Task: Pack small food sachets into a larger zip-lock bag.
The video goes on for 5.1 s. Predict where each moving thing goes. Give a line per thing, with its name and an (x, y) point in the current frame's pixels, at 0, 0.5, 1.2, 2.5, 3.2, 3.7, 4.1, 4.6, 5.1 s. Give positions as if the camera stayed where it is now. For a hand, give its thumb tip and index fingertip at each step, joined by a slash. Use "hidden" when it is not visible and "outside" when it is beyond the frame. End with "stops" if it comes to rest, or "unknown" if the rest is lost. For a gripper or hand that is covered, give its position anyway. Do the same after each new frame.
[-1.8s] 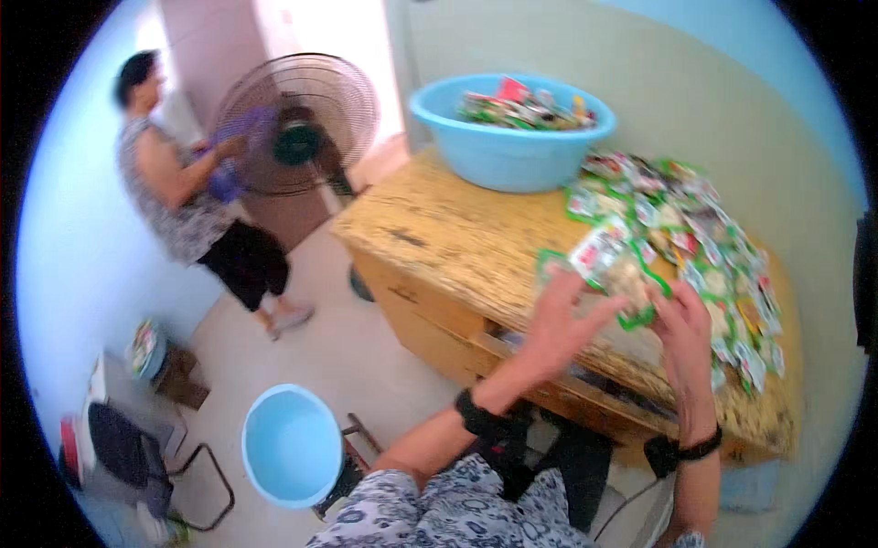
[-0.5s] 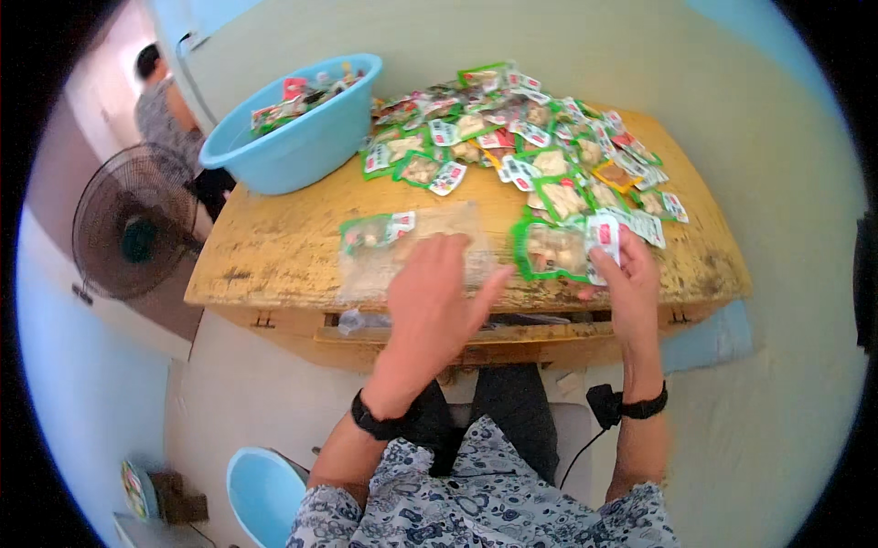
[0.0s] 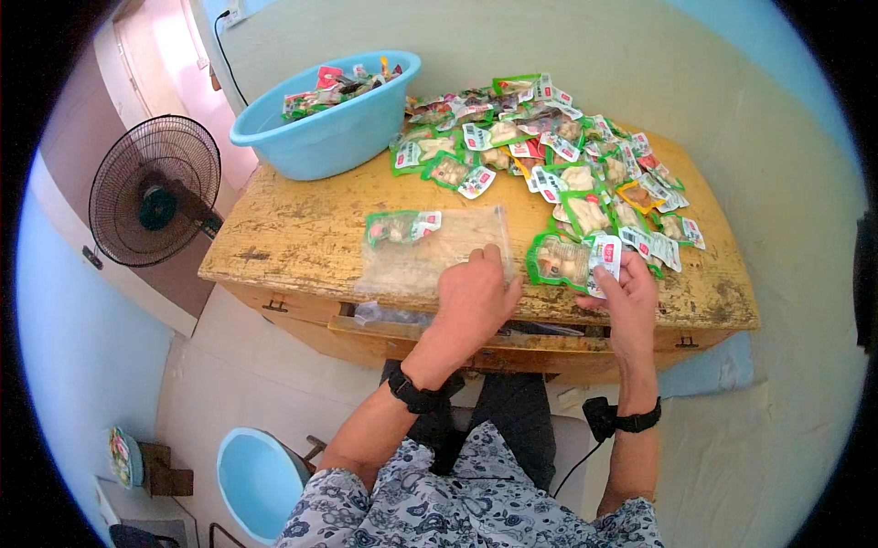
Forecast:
clear zip-lock bag: (434, 252) (434, 250) (436, 265) (458, 275) (462, 264) (440, 270) (435, 253) (439, 245) (432, 263)
green sachet of brown food: (572, 260) (551, 246) (450, 273) (433, 281) (456, 274) (432, 283) (430, 265) (439, 259) (403, 272)
green sachet of brown food: (402, 227) (402, 227) (406, 241) (418, 240) (422, 237) (427, 241) (409, 227) (402, 223) (407, 229)
left hand: (521, 278)/(491, 271) (495, 262)/(485, 261) (499, 263)/(490, 262) (408, 298)/(372, 225) (415, 266)/(376, 214) (442, 284)/(401, 225) (438, 267)/(407, 225) (444, 265)/(429, 231) (364, 242)/(354, 222)
right hand: (601, 266)/(600, 257) (583, 253)/(581, 242) (498, 276)/(491, 272) (477, 282)/(479, 253) (494, 266)/(496, 238) (463, 280)/(460, 246) (472, 248)/(471, 232) (466, 251)/(468, 248) (464, 266)/(448, 255)

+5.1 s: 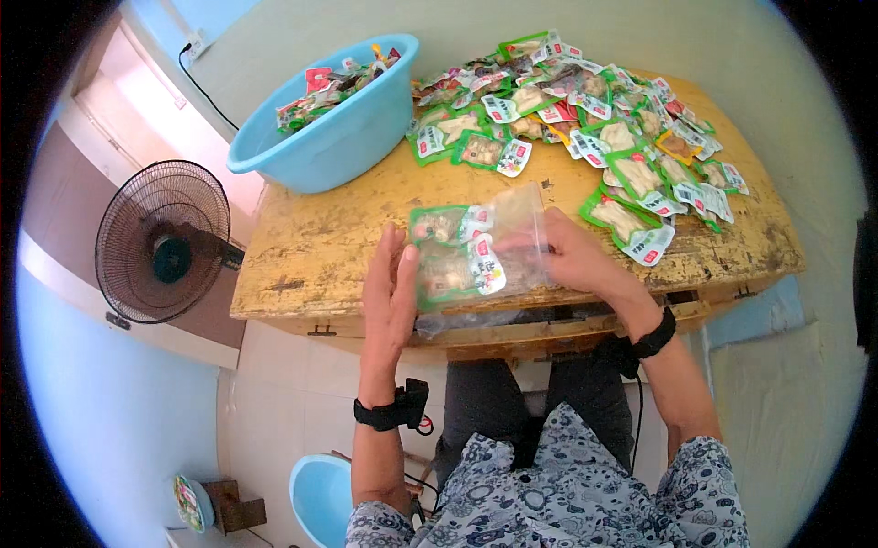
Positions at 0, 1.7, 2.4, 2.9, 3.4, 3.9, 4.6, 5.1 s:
clear zip-lock bag: (477, 249) (479, 247) (488, 238) (499, 235) (503, 235) (494, 243) (476, 249) (485, 249)
green sachet of brown food: (460, 273) (464, 261) (474, 261) (473, 260) (446, 275) stops
green sachet of brown food: (450, 223) (447, 225) (452, 218) (459, 218) (469, 229) (469, 229) (454, 235) (429, 243)
green sachet of white strips: (626, 225) (626, 225) (626, 225) (619, 225) (612, 235) (612, 260) (606, 251) (522, 232)
left hand: (410, 249)/(391, 228) (452, 280)/(415, 222) (476, 285)/(483, 250) (473, 282)/(449, 224) (562, 246)/(536, 190) (542, 256)/(531, 228) (542, 244)/(530, 238) (572, 238)/(564, 242)
right hand: (523, 253)/(503, 244) (533, 246)/(537, 244) (546, 232)/(545, 228) (662, 237)/(668, 217) (642, 251)/(650, 215) (655, 272)/(638, 256) (650, 267)/(637, 250) (581, 245)/(563, 228)

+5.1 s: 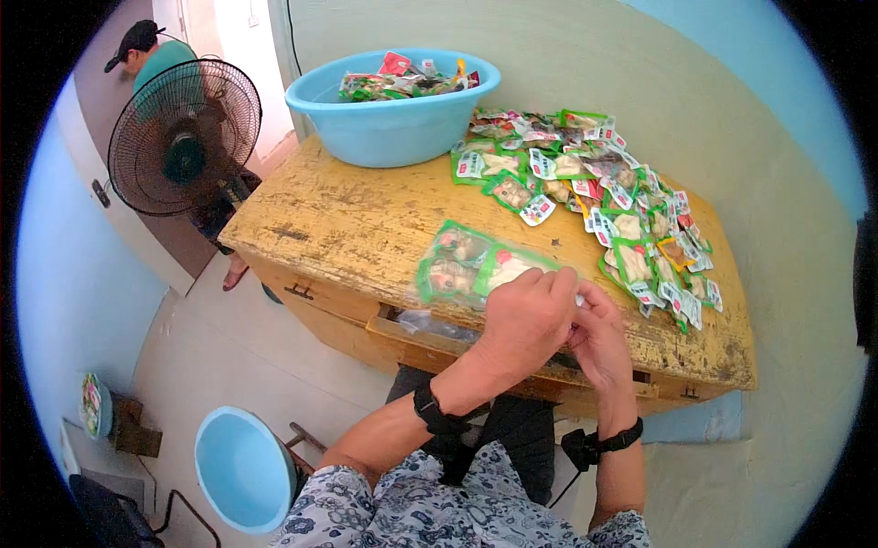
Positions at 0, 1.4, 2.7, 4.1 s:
green sachet of white strips: (521, 274) (489, 252) (485, 251) (491, 244)
yellow-edged food sachet: (676, 251) (676, 251) (675, 254) (532, 304)
left hand: (570, 290)/(563, 291) (486, 279)/(488, 261) (478, 283)/(481, 264) (521, 314)/(524, 293)
right hand: (570, 301)/(560, 282) (526, 284)/(521, 252) (678, 275)/(676, 248) (544, 379)/(538, 354)

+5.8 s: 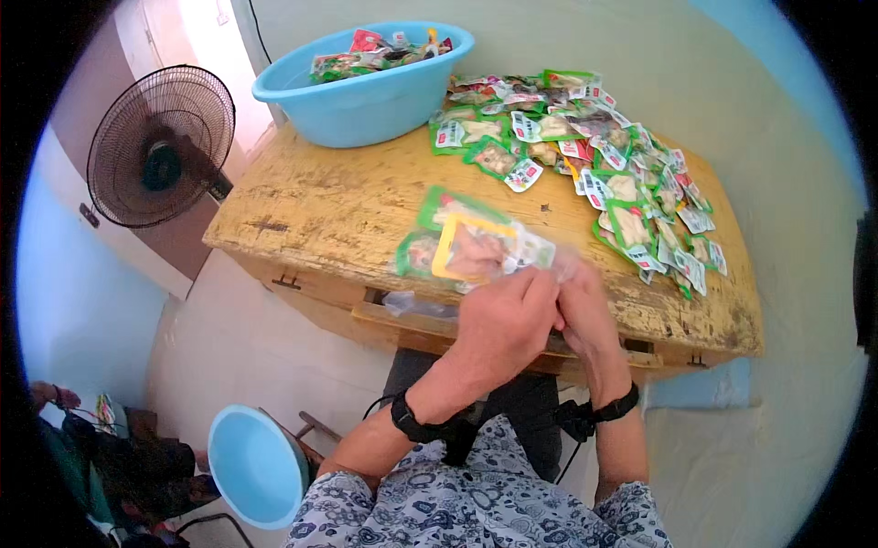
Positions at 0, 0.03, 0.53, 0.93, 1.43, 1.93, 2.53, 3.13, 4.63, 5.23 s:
clear zip-lock bag: (487, 247) (484, 246) (478, 243) (492, 253) (493, 260) (502, 253) (403, 205) (449, 185) (461, 176) (452, 150)
green sachet of white strips: (460, 210) (457, 210) (462, 211) (474, 214) (468, 202) hidden hidden hidden (418, 212) (424, 187)
yellow-edged food sachet: (491, 252) (486, 250) (455, 246) (478, 257) (495, 268) (471, 265) (427, 248) (470, 219) (478, 218) (483, 187)
left hand: (547, 293)/(543, 293) (547, 294)/(543, 295) (525, 281)/(525, 261) (472, 270)/(476, 237) (477, 269)/(505, 208) (502, 247)/(522, 201) (402, 199)/(399, 187) (435, 173)/(425, 158) (399, 117)/(422, 108) (443, 198)/(445, 180)
right hand: (543, 271)/(530, 257) (541, 271)/(525, 257) (514, 260)/(498, 262) (565, 274)/(549, 264) (548, 258)/(562, 211) (584, 219)/(593, 168) (741, 359)/(729, 322) (472, 195)/(472, 149) (533, 112)/(527, 127) (520, 157)/(531, 137)

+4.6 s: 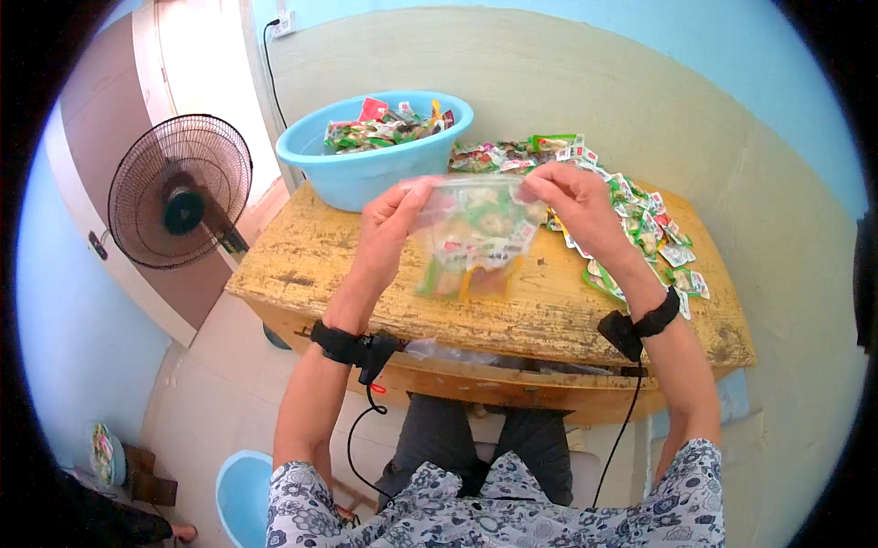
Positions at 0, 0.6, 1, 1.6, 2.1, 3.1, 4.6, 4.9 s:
clear zip-lock bag: (473, 236) (462, 213) (468, 202) (496, 240) (493, 229) (494, 238) stops
green sachet of white strips: (439, 267) (441, 246) (457, 255) (459, 265) (463, 267) (464, 271) stops
yellow-edged food sachet: (491, 270) (491, 244) (505, 224) (518, 266) (504, 269) (510, 273) (508, 278) (515, 277)
left hand: (424, 186)/(440, 178) (458, 255)/(457, 239) (460, 256)/(467, 229) (477, 274)/(470, 253) (456, 199)/(463, 199) (434, 178)/(446, 186) (442, 179)/(449, 180) (450, 198)/(461, 200)
right hand: (532, 181)/(527, 192) (522, 217)/(529, 199) (496, 234)/(506, 202) (510, 277)/(506, 246) (550, 195)/(534, 196) (564, 183)/(546, 177) (559, 199)/(560, 206) (559, 185)/(553, 190)

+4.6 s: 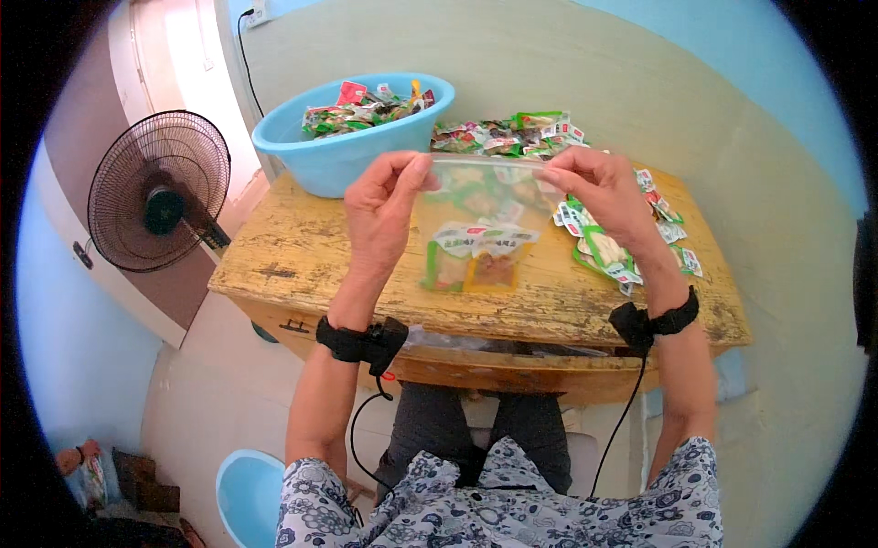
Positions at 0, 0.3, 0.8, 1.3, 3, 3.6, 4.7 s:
clear zip-lock bag: (480, 226) (482, 225) (481, 223) (478, 257) (415, 393) (248, 496) (302, 525)
green sachet of white strips: (449, 260) (454, 260) (453, 263) (446, 264) (419, 432) hidden hidden
yellow-edged food sachet: (495, 263) (503, 261) (500, 265) (497, 268) (409, 377) (243, 489) (303, 521)
left hand: (422, 162)/(429, 163) (432, 181)/(443, 183) (434, 179)/(443, 189) (441, 205)/(436, 179) (393, 401)/(398, 389) (244, 496)/(250, 498) (273, 510)/(264, 513)
right hand: (546, 179)/(547, 186) (546, 164)/(539, 169) (545, 161)/(541, 171) (514, 234)/(505, 237) (439, 385)/(437, 328) (417, 403)/(404, 380) (430, 407)/(419, 399)

